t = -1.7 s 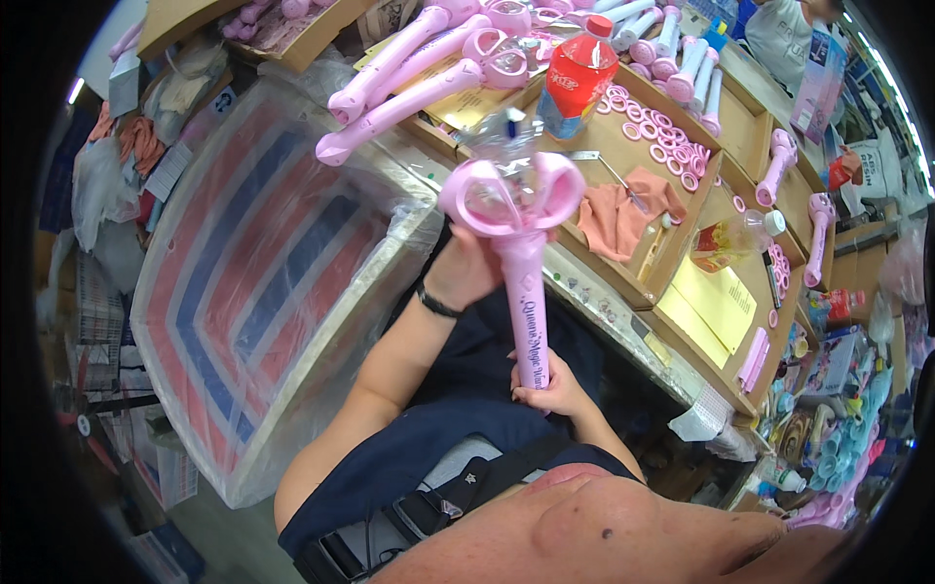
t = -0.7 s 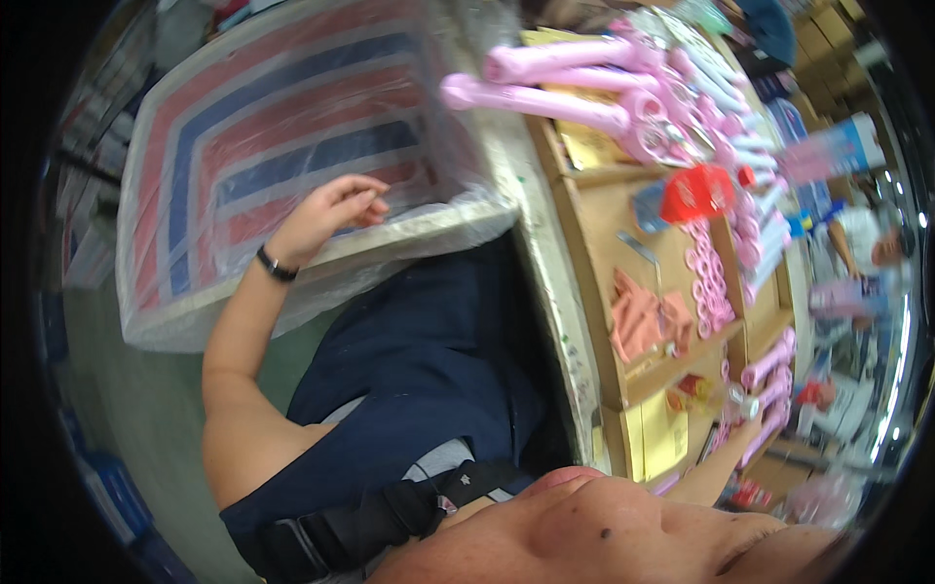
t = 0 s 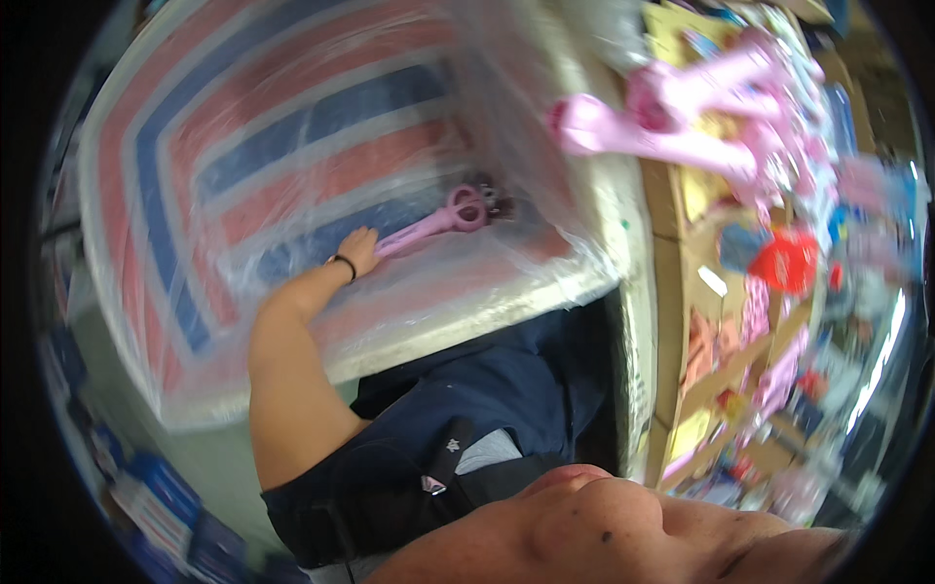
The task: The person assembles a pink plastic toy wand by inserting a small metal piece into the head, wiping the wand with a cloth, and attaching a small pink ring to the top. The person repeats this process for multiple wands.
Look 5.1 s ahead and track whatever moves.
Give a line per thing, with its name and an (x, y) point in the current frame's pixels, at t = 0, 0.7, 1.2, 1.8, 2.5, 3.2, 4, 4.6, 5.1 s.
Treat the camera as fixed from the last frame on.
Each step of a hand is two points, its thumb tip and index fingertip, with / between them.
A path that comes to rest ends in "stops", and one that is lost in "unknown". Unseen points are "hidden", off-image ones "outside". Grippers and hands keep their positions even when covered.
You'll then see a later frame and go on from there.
pink toy wand with silver crown: (431, 225) (276, 203) (642, 379) (638, 388) (674, 432) (682, 343) (621, 381) (603, 371) (616, 407)
salmon cloth: (709, 345) (705, 340) (773, 362) (681, 366) (704, 394) (600, 389) (550, 441) (657, 410) (675, 410)
left hand: (377, 254)/(373, 240) (286, 264)/(295, 258) (578, 435)/(589, 404) (584, 446)/(604, 405) (580, 458)/(601, 432) (648, 422)/(665, 370) (654, 336)/(692, 305) (642, 373)/(645, 324) (612, 422)/(645, 376)
right hand: (735, 500)/(737, 499) (680, 377)/(684, 368) (828, 405)/(828, 394) (691, 383)/(717, 367) (730, 433)/(730, 407) (580, 407)/(624, 378) (586, 398)/(539, 413) (672, 446)/(677, 396) (706, 412)/(722, 381)

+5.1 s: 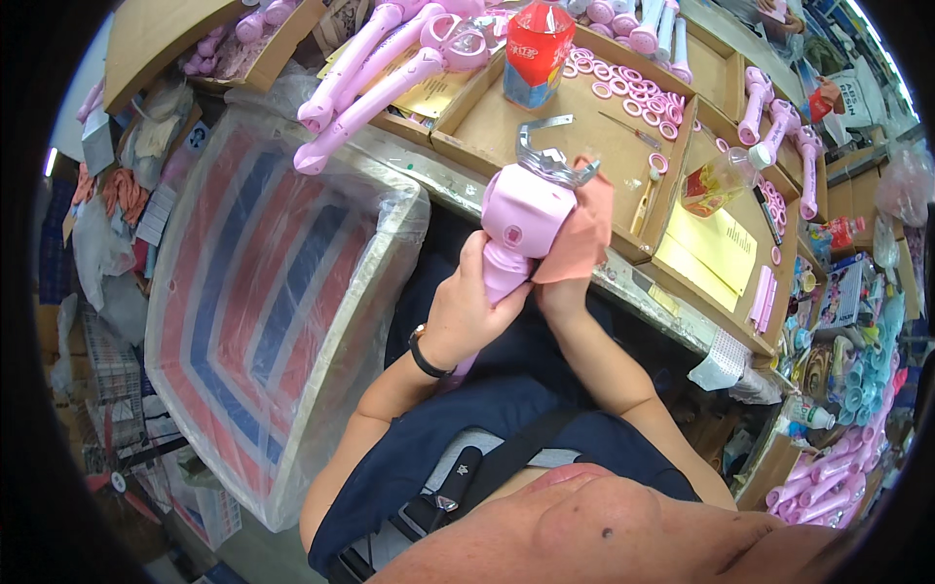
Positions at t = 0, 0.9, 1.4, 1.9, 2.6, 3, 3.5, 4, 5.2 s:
pink toy wand with silver crown: (501, 273) (510, 279) (515, 298) (507, 290) (483, 289) (476, 282) (474, 290) (481, 298) (473, 298)
salmon cloth: (581, 231) (600, 242) (609, 212) (582, 205) (574, 252) (541, 260) (545, 267) (588, 267) (616, 200)
left hand: (527, 292)/(488, 228) (516, 264)/(497, 211) (503, 274)/(531, 243) (530, 279)/(503, 222) (506, 270)/(513, 252) (450, 242)/(524, 257) (452, 234)/(510, 235) (455, 249)/(533, 267) (484, 207)/(534, 233)
right hand: (566, 193)/(568, 160) (570, 229)/(562, 201) (548, 186)/(531, 164) (578, 180)/(550, 177) (517, 263)/(494, 250) (534, 243)/(530, 207) (494, 295)/(527, 237) (545, 285)/(547, 236) (633, 168)/(631, 159)

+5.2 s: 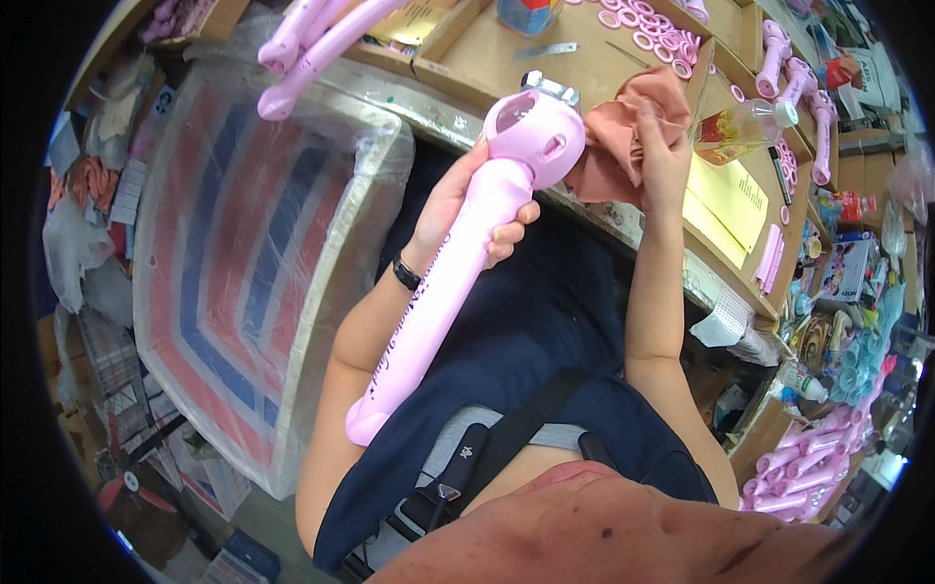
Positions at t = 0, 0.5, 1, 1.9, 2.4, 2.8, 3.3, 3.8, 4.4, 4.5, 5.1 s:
pink toy wand with silver crown: (465, 248) (465, 256) (448, 250) (442, 240) (447, 245) (453, 252) (466, 272) (470, 274) stops
salmon cloth: (625, 139) (629, 147) (651, 127) (626, 44) (625, 23) outside (572, 124) (578, 133) (569, 168) (590, 130) (645, 153)
plastic bottle with red label: (527, 12) (527, 12) (527, 12) outside outside outside stops
left hand: (476, 143)/(535, 174) (476, 135)/(537, 167) (470, 121)/(539, 152) (450, 127)/(514, 141) (454, 132)/(514, 145) (458, 130)/(523, 144) (478, 132)/(540, 150) (481, 134)/(547, 147) (483, 134)/(549, 149) (482, 134)/(548, 152) (485, 142)/(548, 158)
right hand: (646, 106)/(643, 96) (680, 117)/(667, 104) (725, 68)/(706, 50) outside outside outside (566, 174)/(547, 130) (572, 168)/(564, 144) (580, 173)/(561, 156) (584, 153)/(569, 133) (673, 104)/(641, 90)

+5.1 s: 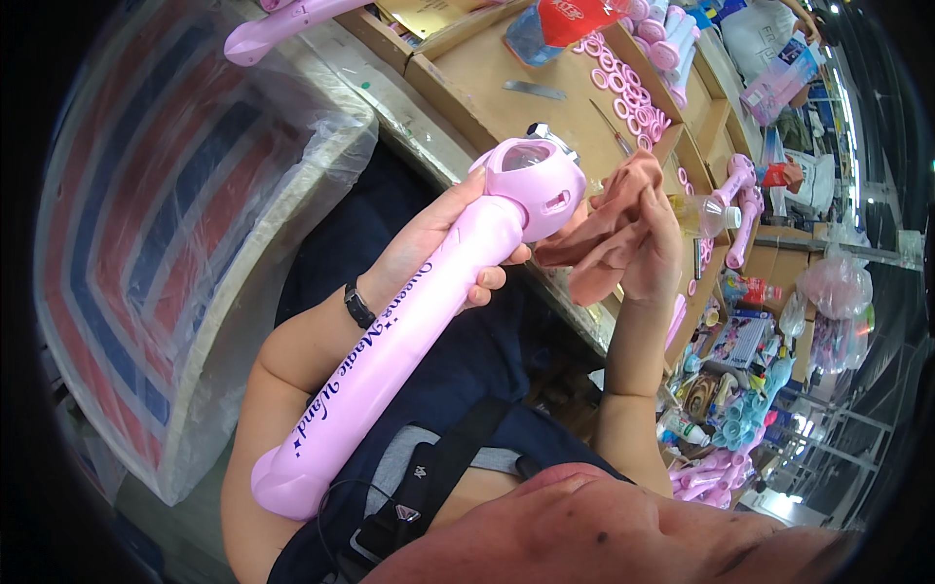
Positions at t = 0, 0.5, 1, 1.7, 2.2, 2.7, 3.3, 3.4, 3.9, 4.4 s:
pink toy wand with silver crown: (421, 314) (422, 314) (424, 312) (427, 319) (431, 313) (431, 308) (432, 316) (433, 317) stops
salmon cloth: (611, 226) (602, 212) (602, 231) (563, 191) (597, 260) (595, 270) (574, 178) (558, 188) (580, 188) (577, 185)
left hand: (468, 173)/(527, 209) (470, 174)/(529, 210) (469, 172)/(530, 210) (481, 174)/(534, 210) (478, 176)/(532, 217) (475, 179)/(530, 215) (486, 180)/(535, 217) (486, 179)/(536, 216) (489, 179)/(538, 231) (494, 187)/(537, 230)
right hand: (653, 193)/(625, 168) (664, 178)/(631, 152) (655, 186)/(642, 178) (551, 189)/(553, 181) (665, 216)/(656, 209) (674, 219)/(671, 190) (537, 199)/(576, 144) (537, 204)/(564, 148) (564, 196)/(591, 147) (555, 202)/(573, 155)

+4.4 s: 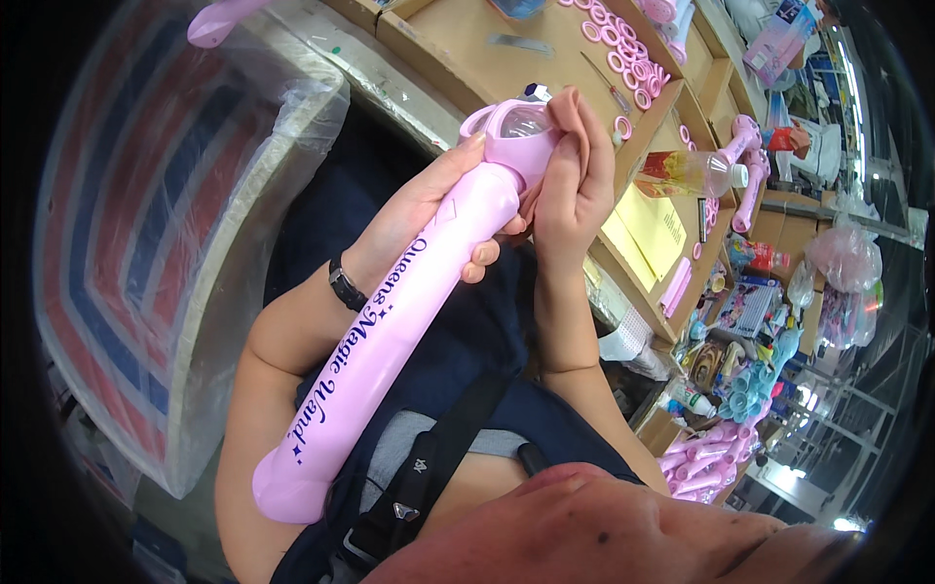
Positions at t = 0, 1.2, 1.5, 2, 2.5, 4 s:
salmon cloth: (564, 134) (517, 230) (516, 216) (510, 235) hidden (528, 91)
left hand: (471, 141)/(522, 186) (455, 146)/(513, 190) (454, 151)/(511, 200) (448, 152)/(501, 205) (448, 152)/(498, 192) (473, 135)/(537, 174)
right hand: (541, 155)/(559, 103) (518, 174)/(526, 126) (518, 159)/(519, 107) (504, 166)/(502, 136) (507, 171)/(494, 151) (607, 278)/(610, 273)

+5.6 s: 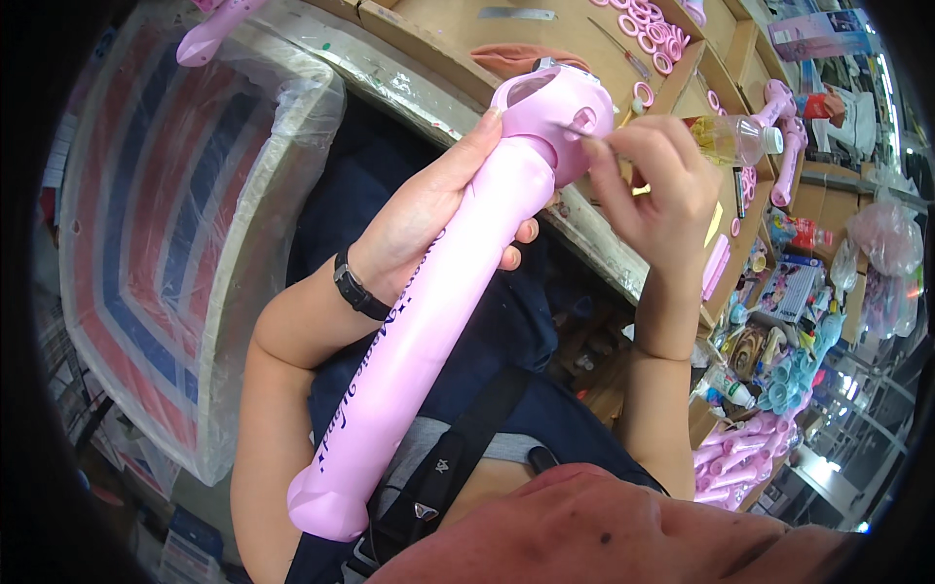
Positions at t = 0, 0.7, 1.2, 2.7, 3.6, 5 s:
pink toy wand with silver crown: (449, 285) (452, 288) (454, 289) (461, 202) (465, 216) (470, 236)
craft knife with wooden handle: (602, 142) (612, 142) hidden (601, 176) (587, 171) (642, 147)
left hand: (481, 112)/(545, 140) (486, 114)/(548, 143) (484, 117)/(546, 145) (551, 181)/(509, 60) (535, 206)/(494, 81) (492, 247)/(478, 131)
right hand: (593, 144)/(616, 150) (601, 151)/(621, 156) (614, 141)/(633, 149) (633, 170)/(611, 144) (576, 168)/(589, 167) (512, 221)/(537, 173)

